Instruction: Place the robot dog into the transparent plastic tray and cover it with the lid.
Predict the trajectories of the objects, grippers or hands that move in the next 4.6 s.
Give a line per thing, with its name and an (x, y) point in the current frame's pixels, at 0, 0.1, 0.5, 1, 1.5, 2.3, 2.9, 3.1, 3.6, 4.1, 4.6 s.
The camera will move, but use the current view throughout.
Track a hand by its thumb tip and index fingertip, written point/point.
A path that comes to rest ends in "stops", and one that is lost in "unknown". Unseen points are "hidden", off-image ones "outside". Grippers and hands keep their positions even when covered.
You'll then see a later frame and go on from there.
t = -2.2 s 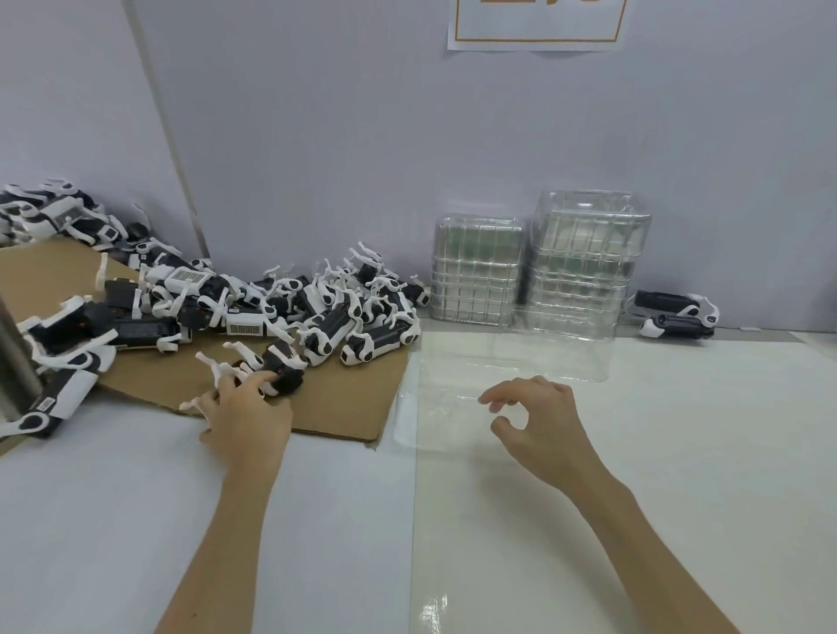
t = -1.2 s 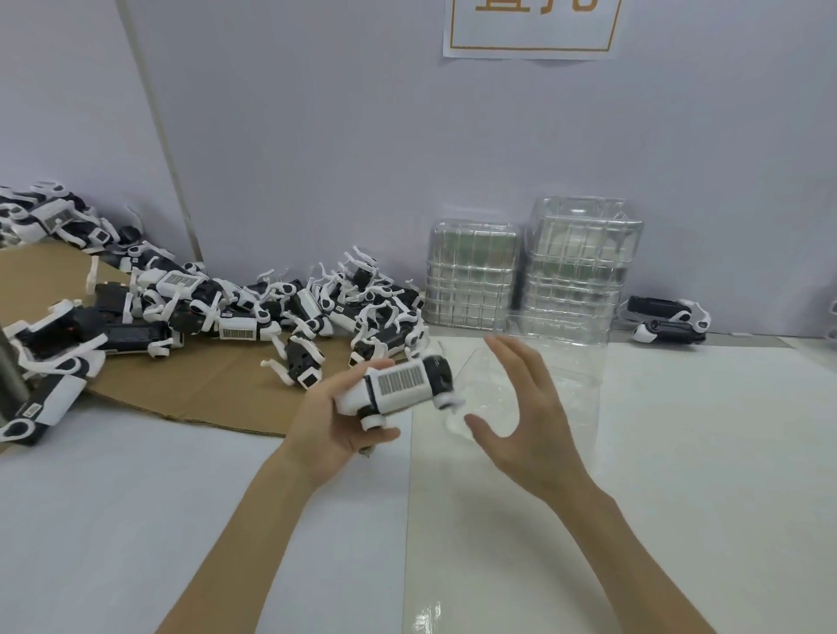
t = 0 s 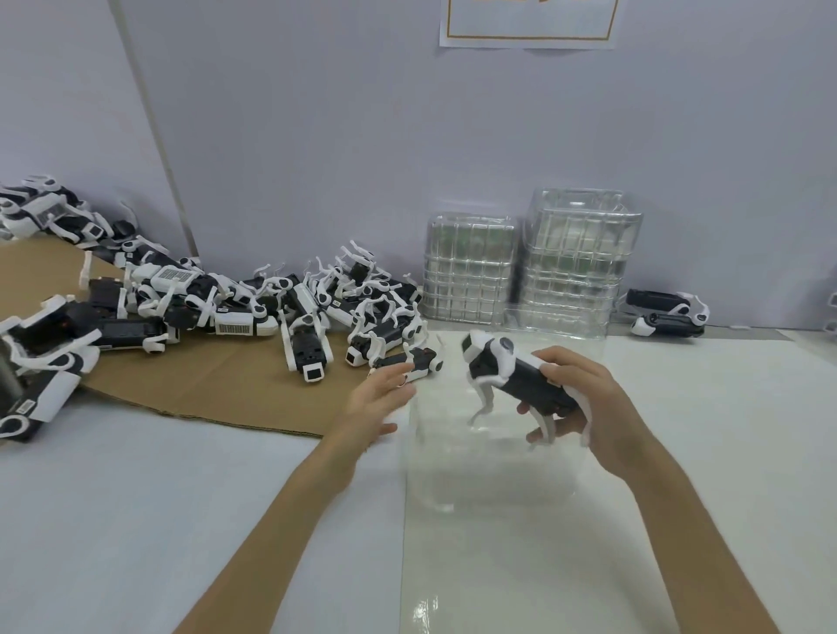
black and white robot dog: (523, 378) (527, 362) (520, 352) (503, 377) (472, 416) (477, 435) (480, 439) (480, 436) (473, 419) (481, 412) (563, 399)
transparent plastic tray: (494, 451) (494, 451) (494, 451) (494, 451) (494, 451) (470, 478) (481, 473) (482, 469) (472, 450) (469, 446) (552, 426)
left hand: (415, 382)/(417, 359) (437, 397)/(437, 365) (431, 402)/(434, 390) (419, 407)/(425, 387) (407, 397)/(424, 390) (443, 421)/(442, 406) (453, 437)/(448, 402) (453, 429)/(440, 398) (456, 424)/(428, 386) (424, 386)/(422, 385) (428, 398)/(438, 385)
right hand: (540, 373)/(521, 374) (548, 360)/(521, 358) (528, 376)/(531, 341) (521, 399)/(511, 364) (491, 429)/(483, 397) (502, 393)/(495, 378) (527, 421)/(518, 393) (524, 417)/(518, 396) (522, 396)/(521, 371) (497, 403)/(484, 411) (500, 397)/(492, 412)

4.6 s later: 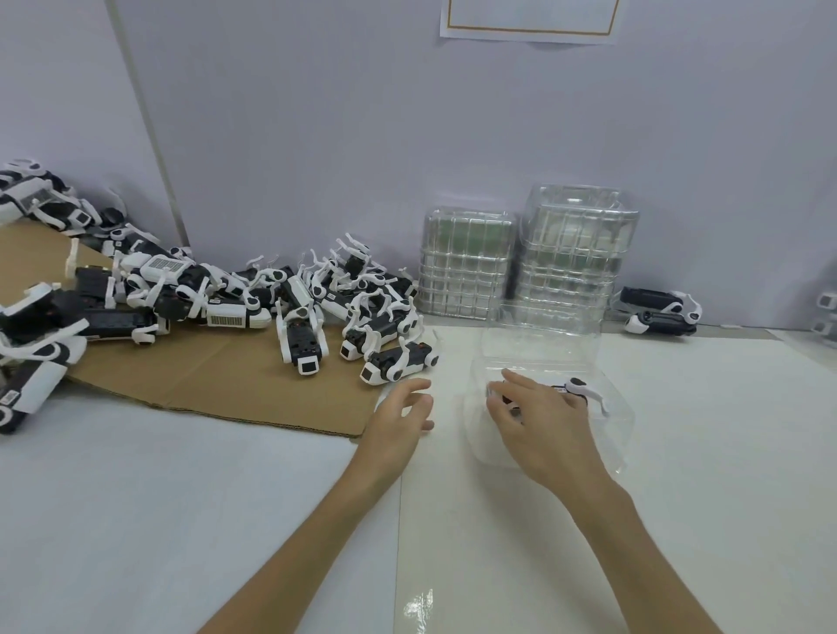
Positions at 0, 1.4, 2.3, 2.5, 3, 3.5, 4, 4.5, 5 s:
black and white robot dog: (560, 395) (786, 398) hidden hidden hidden hidden hidden hidden hidden
transparent plastic tray: (549, 421) (780, 386) hidden hidden hidden hidden hidden hidden hidden
transparent plastic tray: (539, 339) (529, 347) (427, 351) (432, 351) (449, 320) (493, 431) stops
black and white robot dog: (399, 362) (399, 362) (399, 362) (399, 362) (399, 362) (399, 362) (401, 351) (432, 344) (504, 334)
left hand: (424, 392)/(434, 380) (395, 390)/(405, 381) (431, 386)/(452, 379) (436, 386)/(450, 384) (409, 383)/(414, 391) (409, 412)/(416, 362) (388, 388)/(401, 337) (402, 332)/(398, 322) (433, 355)/(432, 341)
right hand: (497, 392)/(488, 407) (551, 355)/(547, 336) (443, 379)/(444, 370) (444, 380)/(448, 370) (488, 361)/(495, 330) (520, 400)/(504, 411) (523, 377)/(501, 378) (505, 377)/(497, 327) (506, 359)/(527, 318)

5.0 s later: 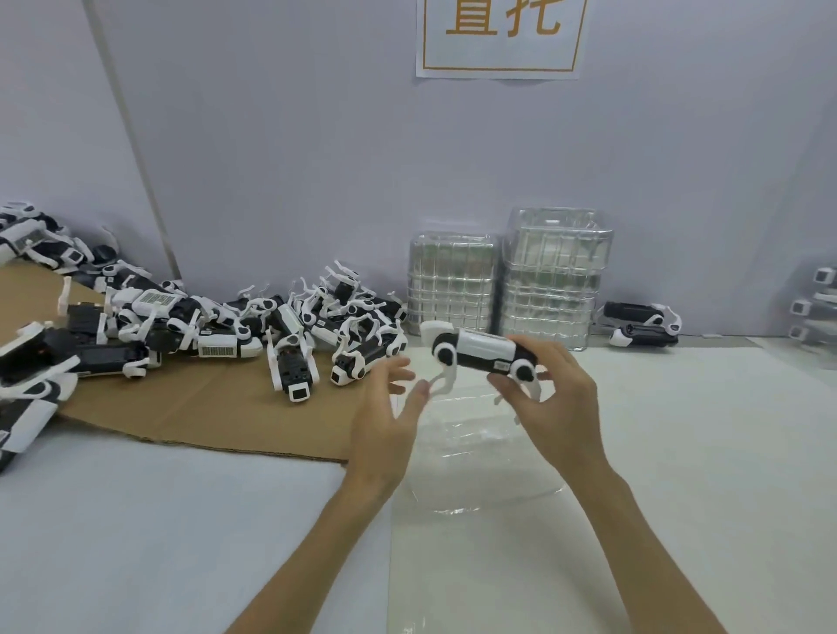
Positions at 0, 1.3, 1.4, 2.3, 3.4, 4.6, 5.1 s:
transparent plastic tray: (477, 451) (462, 454) (461, 452) (463, 409) (458, 403) (453, 442) (456, 440)
black and white robot dog: (481, 354) (467, 414) (466, 414) (465, 400) (454, 392) (457, 415) (455, 414)
left hand: (418, 378)/(417, 364) (420, 403)/(429, 395) (419, 400)/(415, 381) (441, 410)/(402, 354) (431, 417)/(392, 359) (402, 403)/(392, 381) (411, 404)/(404, 385)
right hand: (489, 378)/(507, 337) (485, 400)/(476, 385) (497, 379)/(486, 368) (502, 381)/(513, 353) (495, 400)/(514, 356) (496, 395)/(474, 384) (456, 411)/(475, 457)

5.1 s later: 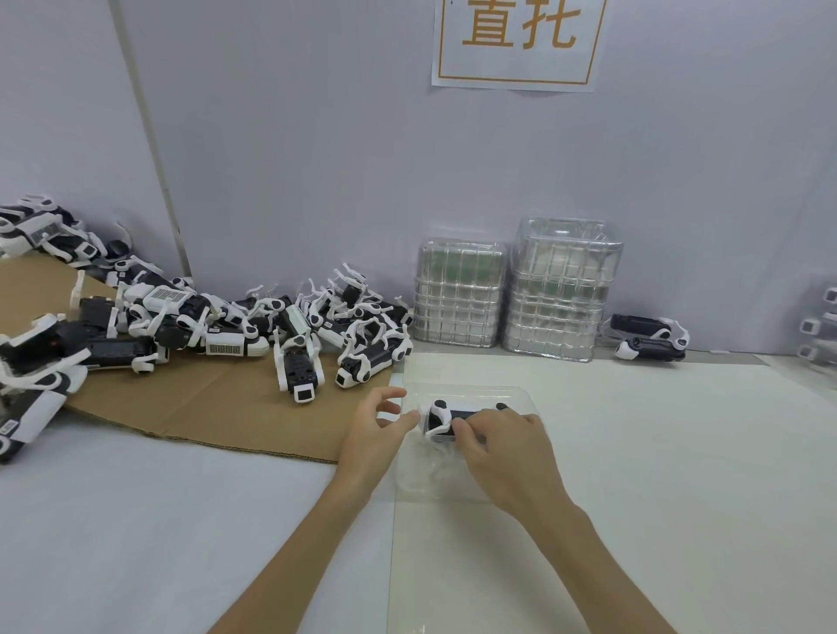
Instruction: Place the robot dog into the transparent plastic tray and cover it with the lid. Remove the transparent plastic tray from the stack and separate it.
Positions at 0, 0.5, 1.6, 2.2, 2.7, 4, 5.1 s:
transparent plastic tray: (460, 447) (552, 447) (552, 447) hidden hidden hidden hidden
black and white robot dog: (460, 421) (544, 426) (544, 426) hidden hidden hidden hidden
nested transparent plastic trays: (569, 250) (569, 250) (569, 250) hidden hidden (436, 369) (506, 399)
left hand: (416, 408)/(410, 390) (397, 390)/(415, 386) (453, 469)/(453, 429) unknown
right hand: (461, 418)/(478, 464) (410, 407)/(419, 371) (506, 319)/(525, 283) unknown

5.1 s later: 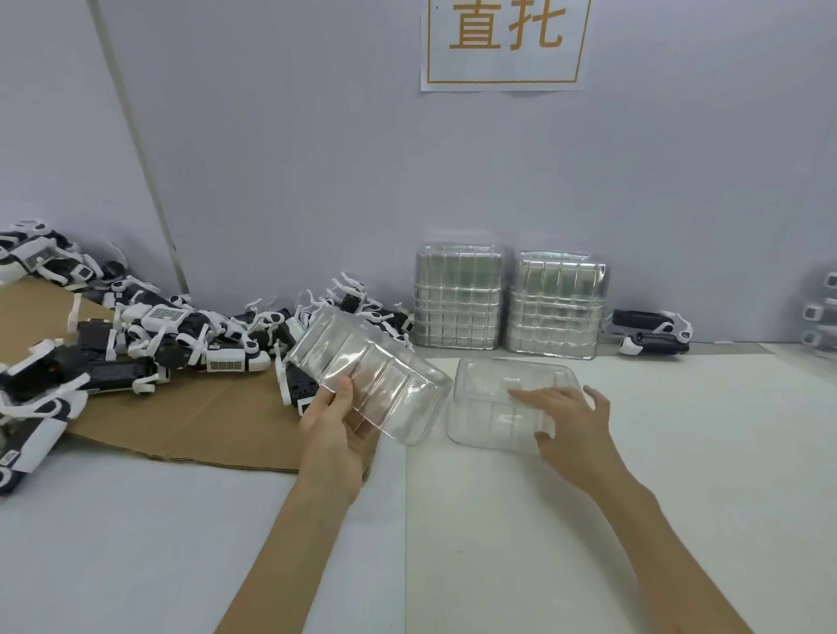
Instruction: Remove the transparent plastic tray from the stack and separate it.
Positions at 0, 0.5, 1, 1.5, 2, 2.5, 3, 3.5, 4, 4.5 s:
nested transparent plastic trays: (514, 404) (509, 359) stops
transparent plastic tray: (371, 370) (387, 378) (440, 393) (447, 391) (447, 391) (456, 390) (471, 387) (491, 376) (587, 340) (504, 332)
transparent plastic tray: (366, 379) (381, 387) (433, 400) (439, 398) (440, 398) (446, 397) (455, 395) (451, 381) (372, 381) (391, 385)
left hand: (349, 377)/(362, 365) (370, 382)/(382, 370) (432, 410)/(442, 407) (438, 403)/(457, 401) (443, 417)/(458, 411) (456, 409)/(441, 429) (448, 416)/(454, 407) (435, 403)/(445, 399) (318, 403)/(322, 403) (335, 410)/(338, 410)
right hand: (539, 437)/(509, 388) (510, 418)/(490, 412) (448, 420)/(461, 416) (450, 413)/(457, 405) (450, 415)/(453, 406) (459, 412)/(459, 394) (472, 406)/(471, 385) (497, 393)/(495, 377) (572, 364)/(584, 346) (512, 341)/(504, 317)

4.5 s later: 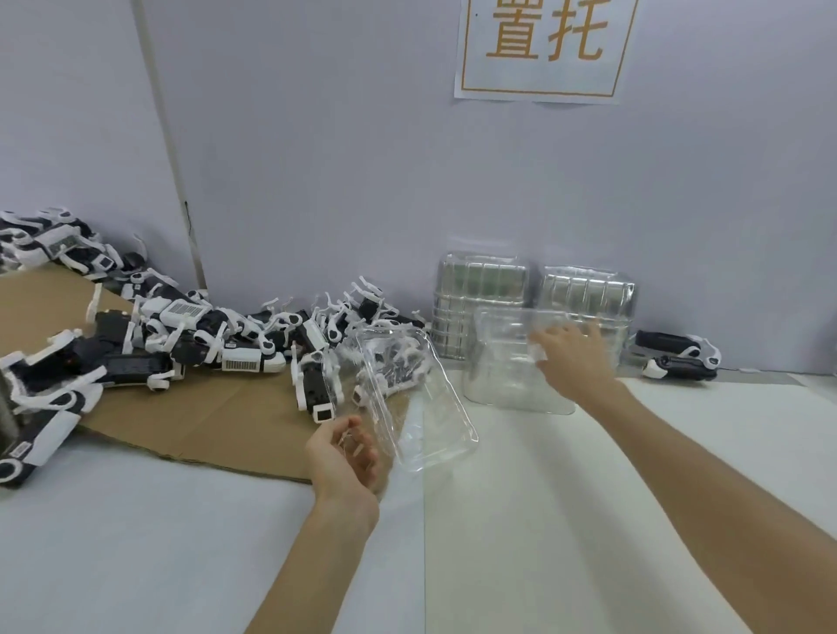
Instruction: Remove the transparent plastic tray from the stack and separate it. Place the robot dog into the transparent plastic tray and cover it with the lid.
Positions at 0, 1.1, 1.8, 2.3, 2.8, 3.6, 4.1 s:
transparent plastic tray: (526, 346) (542, 354) stops
transparent plastic tray: (415, 396) (471, 452) (501, 420) (512, 445) (513, 451) (521, 401) (503, 439)
black and white robot dog: (43, 437) (43, 437) (43, 437) (43, 437) (43, 437) (197, 450) (294, 459)
bunch of black and white robot dogs: (199, 336) (199, 336) (199, 336) (199, 336) (346, 362) (376, 381) (376, 381)
left hand: (356, 419)/(359, 420) (416, 434)/(408, 436) (361, 361)/(362, 358) unknown
right hand: (537, 357)/(529, 331) (539, 395)/(540, 388) (560, 416)/(549, 420) (566, 425)/(547, 420) (566, 437)/(546, 432) (584, 421)/(574, 422) (558, 432)/(551, 429)

